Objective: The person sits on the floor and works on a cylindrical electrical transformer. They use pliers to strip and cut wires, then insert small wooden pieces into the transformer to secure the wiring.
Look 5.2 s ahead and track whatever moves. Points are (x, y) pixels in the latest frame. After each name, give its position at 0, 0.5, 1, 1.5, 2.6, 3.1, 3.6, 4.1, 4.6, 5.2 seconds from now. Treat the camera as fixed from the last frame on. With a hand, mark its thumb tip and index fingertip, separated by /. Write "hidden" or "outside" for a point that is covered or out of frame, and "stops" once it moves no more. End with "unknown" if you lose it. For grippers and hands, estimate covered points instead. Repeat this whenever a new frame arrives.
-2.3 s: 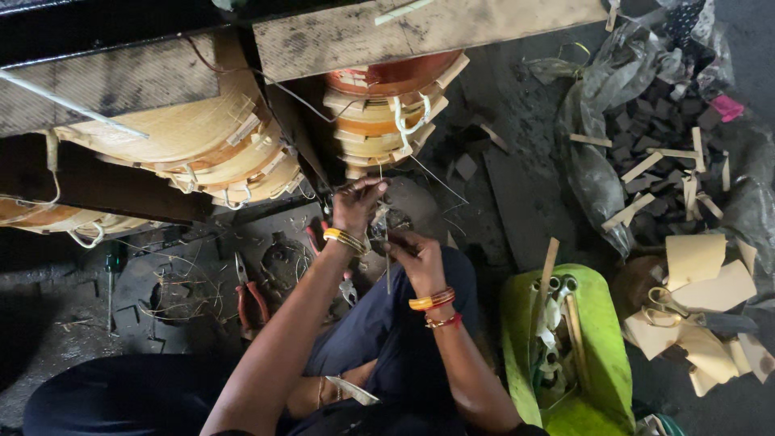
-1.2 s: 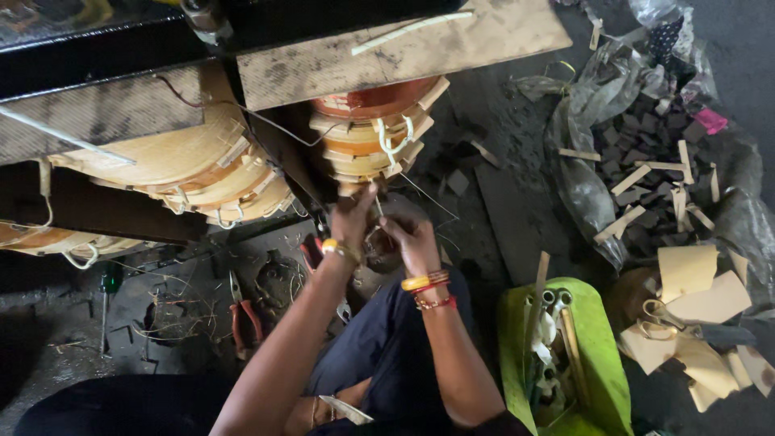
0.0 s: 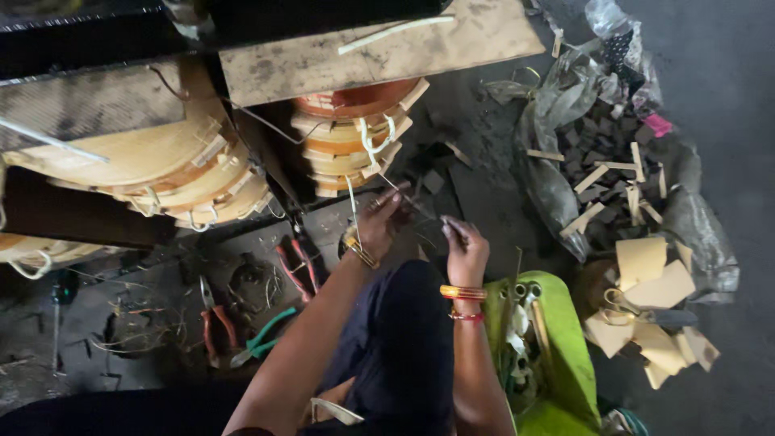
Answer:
thin copper wire lead: (414, 203) (399, 217) (401, 215) (398, 214) (395, 213) (393, 200) (391, 190) (386, 185) (378, 186) (367, 183)
left hand: (397, 197)/(405, 189) (391, 205)/(399, 199) (394, 205)/(400, 198) (393, 205)/(400, 199) (392, 204)/(399, 198) (387, 206)/(396, 199) (382, 203)/(391, 200) (385, 180)/(387, 176) (340, 200)/(337, 198) (374, 188)/(365, 177)
right hand: (444, 225)/(445, 218) (420, 247)/(418, 238) (421, 246)/(420, 239) (420, 245)/(416, 238) (415, 247)/(411, 237) (405, 213)/(413, 204) (399, 175)/(405, 173) (397, 204)/(400, 199) (387, 200)/(383, 203) (361, 212)/(363, 201)

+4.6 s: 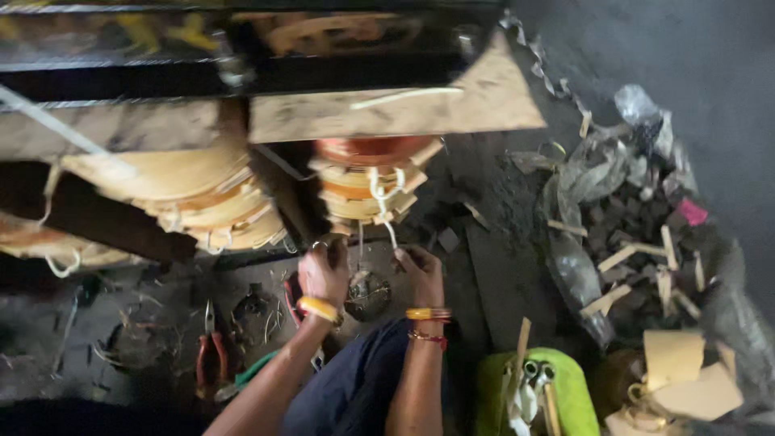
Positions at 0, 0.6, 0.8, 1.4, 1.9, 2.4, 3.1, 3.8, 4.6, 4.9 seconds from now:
thin copper wire lead: (391, 235) (378, 230) (381, 233) (378, 232) (377, 230) (380, 228) (383, 231) (388, 228) (379, 230) (374, 227)
left hand: (351, 243)/(349, 242) (385, 236)/(379, 225) (388, 241)/(375, 239) (383, 225)/(372, 220) (380, 238)/(367, 234) (378, 229)/(365, 223) (374, 245)/(374, 236) (365, 239)/(385, 228) (357, 232)/(361, 230) (363, 238)/(366, 225)
right hand: (398, 250)/(394, 253) (371, 258)/(375, 247) (370, 256)/(370, 249) (370, 260)/(369, 255) (372, 244)/(371, 238) (378, 240)/(377, 232) (378, 240)/(374, 237) (388, 234)/(379, 236) (380, 233)/(374, 231) (387, 248)/(384, 234)

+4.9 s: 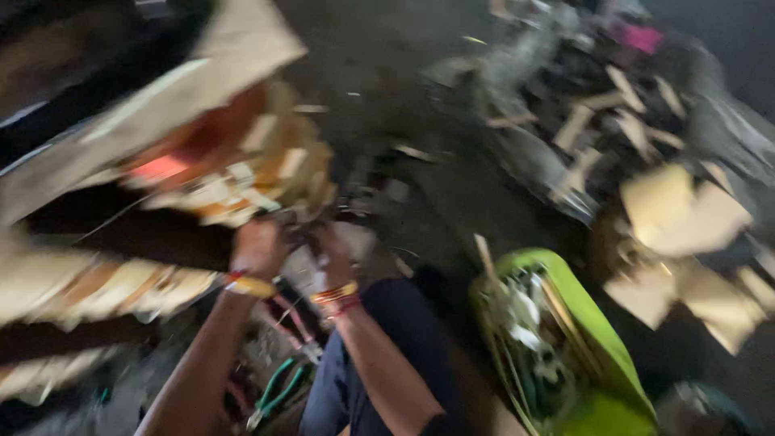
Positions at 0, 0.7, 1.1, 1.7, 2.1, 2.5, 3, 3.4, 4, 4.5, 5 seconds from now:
right hand: (306, 236)/(295, 224) (297, 217)/(289, 220) (308, 237)/(305, 221) (296, 228)/(291, 228) (306, 235)/(311, 220) (297, 220)/(295, 221) (300, 238)/(300, 219) (301, 218)/(298, 226) (300, 216)/(296, 217) (305, 234)/(302, 225) (315, 237)/(316, 220)

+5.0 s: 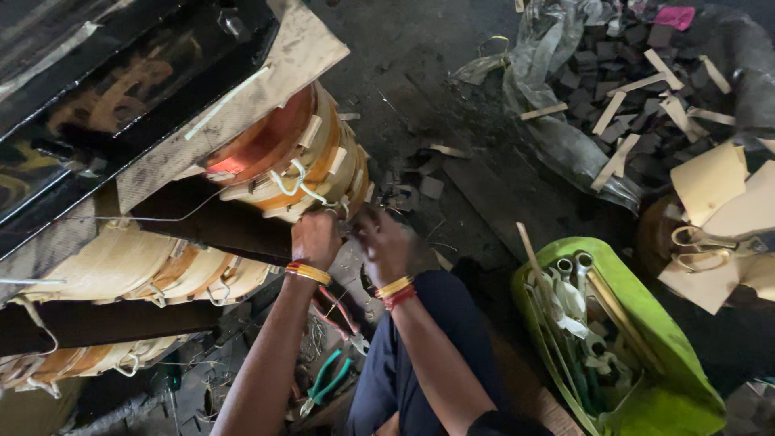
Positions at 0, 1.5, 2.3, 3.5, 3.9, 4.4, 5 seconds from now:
teal-handled pliers: (325, 383) hidden (347, 272) hidden (352, 367) hidden hidden
crumpled bundle of yellow paper: (760, 274) (760, 274) (760, 274) (760, 274) (760, 274) (760, 274) outside
left hand: (333, 222)/(336, 218) (337, 228)/(339, 224) (337, 235)/(339, 231) (342, 224)/(339, 200) (347, 236)/(341, 228) (346, 268)/(344, 258) (381, 284)/(386, 270)
right hand: (360, 229)/(361, 213) (257, 393)/(248, 367) (326, 264)/(323, 256) (308, 326)/(314, 323) (293, 385)/(294, 382) (452, 320)/(446, 313) (747, 291)/outside

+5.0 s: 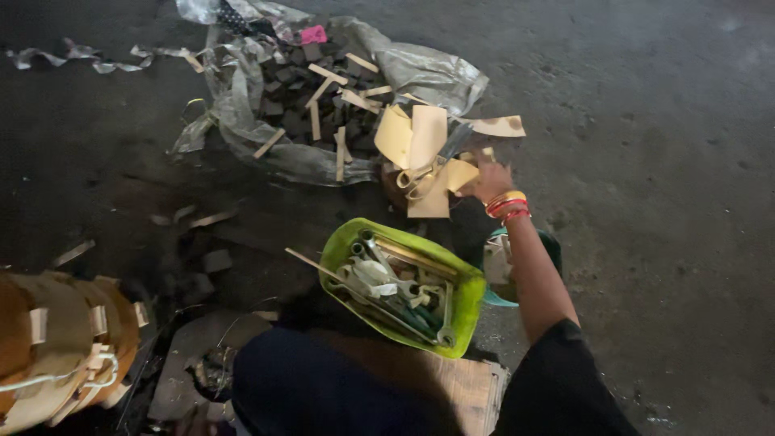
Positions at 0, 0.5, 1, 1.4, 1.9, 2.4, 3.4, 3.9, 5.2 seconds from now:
crumpled bundle of yellow paper: (464, 173) (500, 181) (476, 172) (483, 174) (502, 209) (310, 383) (395, 293) (385, 295) (334, 291)
left hand: (208, 388)/(205, 372) (296, 338)/(299, 315) (361, 313)/(375, 287) (365, 303)/(380, 274) (372, 340)/(359, 297) (298, 415)/(250, 324) (377, 240)/(384, 220) (360, 254)/(359, 254) outside
right hand: (459, 191)/(470, 149) (500, 181)/(494, 162) (466, 175)/(459, 162) (483, 165)/(474, 156) (529, 210)/(508, 187) (321, 381)/(277, 333) (447, 270)/(436, 255) (435, 281)/(437, 269) (365, 380)/(358, 343)

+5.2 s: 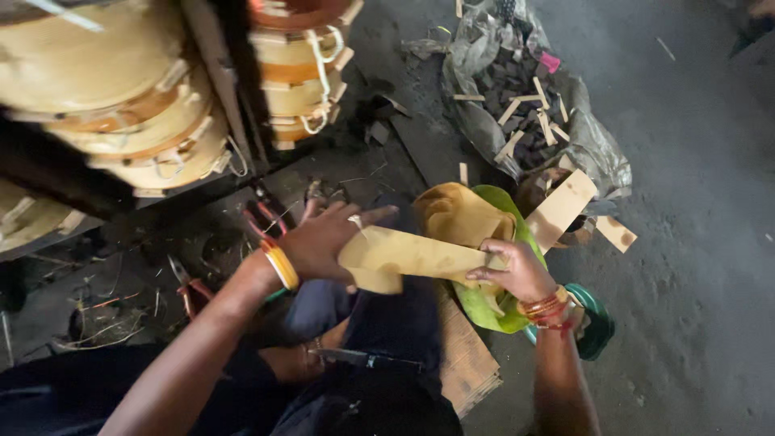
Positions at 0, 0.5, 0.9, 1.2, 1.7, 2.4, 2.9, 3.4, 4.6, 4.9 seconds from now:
flat yellow paper strip: (418, 256) (347, 267) (348, 267) (372, 275) (360, 291) (362, 264) (387, 283) (364, 299) (378, 259) (388, 267)
left hand: (351, 287)/(388, 210) (253, 255)/(255, 245) (249, 249)/(251, 241) (357, 271)/(359, 239) (365, 280)/(364, 277) (285, 253)/(285, 240) (374, 278)/(375, 278) (372, 277)/(378, 273) (334, 260)/(326, 253) (331, 261)/(339, 257)
right hand: (469, 277)/(479, 253) (443, 265)/(449, 255) (439, 264)/(444, 258) (447, 265)/(451, 258) (375, 287)/(366, 253) (425, 268)/(438, 247) (399, 281)/(410, 269) (377, 277)/(379, 279) (427, 253)/(428, 246) (443, 263)/(432, 254)

